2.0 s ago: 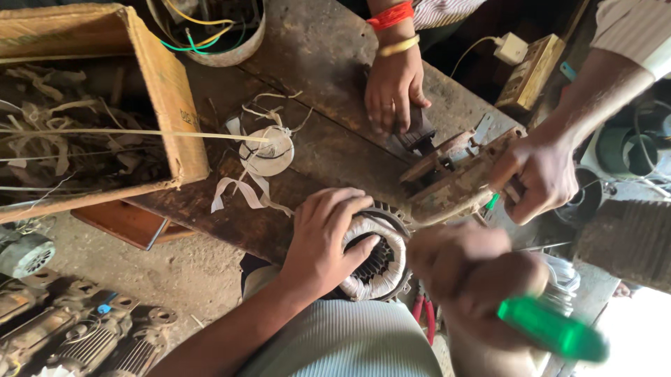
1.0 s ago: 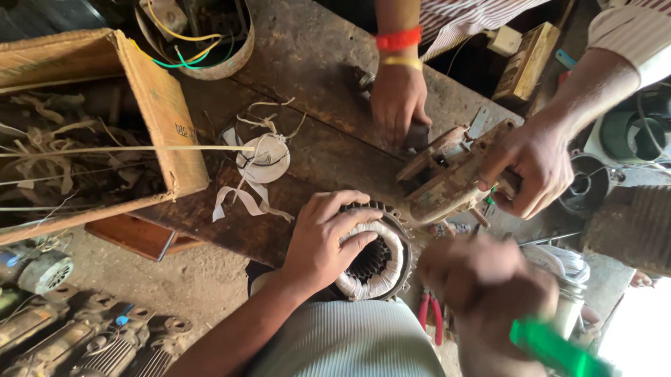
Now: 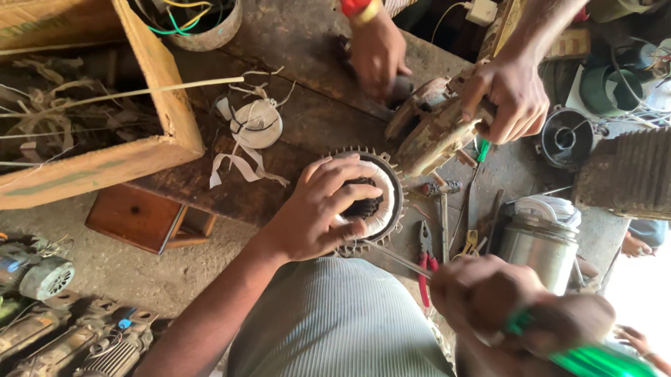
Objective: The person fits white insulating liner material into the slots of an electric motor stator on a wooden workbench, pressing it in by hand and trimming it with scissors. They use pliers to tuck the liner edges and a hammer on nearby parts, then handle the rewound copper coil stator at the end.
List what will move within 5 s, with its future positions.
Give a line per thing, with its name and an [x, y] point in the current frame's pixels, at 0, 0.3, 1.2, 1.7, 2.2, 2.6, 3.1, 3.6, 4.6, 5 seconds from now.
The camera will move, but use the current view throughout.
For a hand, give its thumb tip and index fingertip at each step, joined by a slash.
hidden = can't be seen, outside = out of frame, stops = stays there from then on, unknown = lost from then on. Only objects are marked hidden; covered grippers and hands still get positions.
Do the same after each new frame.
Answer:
long green-handled screwdriver: [503, 314] [457, 276] [447, 293] [461, 246] [430, 209] [426, 227] [415, 261] [475, 300] [451, 223] [447, 219]
open cardboard box of scraps: [89, 103] [89, 103] [89, 103] [89, 103] [89, 103] [89, 103] [89, 103] [89, 103] [89, 103] [32, 89]
left hand: [367, 234]/[376, 187] [369, 257]/[376, 169] [355, 261]/[375, 178] [358, 258]/[373, 182] [353, 260]/[375, 182] [353, 258]/[366, 162] [310, 204]/[325, 138] [344, 218]/[338, 201] [121, 178]/[54, 160] [73, 164]/[16, 142]
right hand: [566, 350]/[523, 342] [492, 312]/[430, 278] [449, 320]/[424, 289] [517, 250]/[439, 224] [503, 226]/[424, 220] [462, 253]/[425, 246] [468, 234]/[411, 247] [548, 317]/[477, 317] [439, 258]/[431, 242] [416, 258]/[418, 226]

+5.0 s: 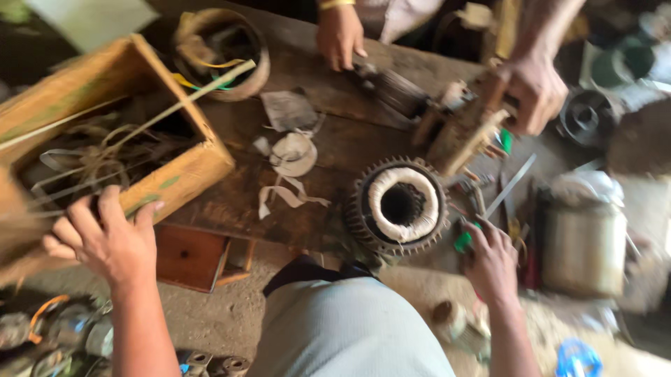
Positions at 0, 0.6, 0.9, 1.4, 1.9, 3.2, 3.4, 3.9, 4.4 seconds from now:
finned motor stator housing: [398, 206] [398, 206] [398, 206] [393, 208] [402, 234] [447, 306] [447, 305] [416, 280] [326, 224]
open cardboard box of scraps: [103, 157] [144, 161] stops
roll of white cotton tape: [294, 154] [287, 155] [257, 159] stops
left hand: [157, 212]/[117, 199] [335, 178]/[341, 147] [283, 179]/[307, 152] [335, 188]/[344, 166] [372, 244]/[376, 188] [463, 276]/[431, 261] [470, 274]/[443, 264] [406, 243]/[391, 247] [316, 216]/[287, 224]
right hand: [468, 252]/[464, 220] [390, 272]/[410, 254] [402, 280]/[425, 263] [346, 240]/[378, 211] [364, 278]/[393, 245] [481, 338]/[462, 326] [482, 333]/[466, 323] [465, 303]/[452, 284] [383, 201]/[358, 203]

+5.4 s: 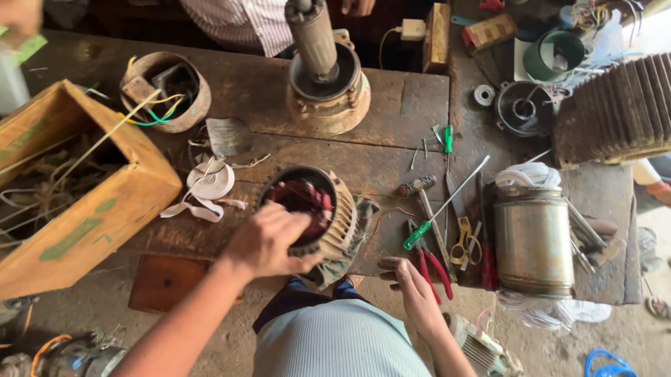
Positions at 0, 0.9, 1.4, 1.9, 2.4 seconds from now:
finned motor stator housing: [309, 215] [316, 217] [300, 212] [299, 205] [295, 240]
left hand: [326, 256]/[311, 222] [330, 269]/[320, 223] [265, 247]/[261, 222] [319, 247]/[309, 212] [271, 283]/[282, 249]
right hand: [402, 263]/[382, 260] [373, 274]/[369, 265] [362, 290]/[365, 276] [338, 161]/[332, 147] [331, 258]/[348, 232]

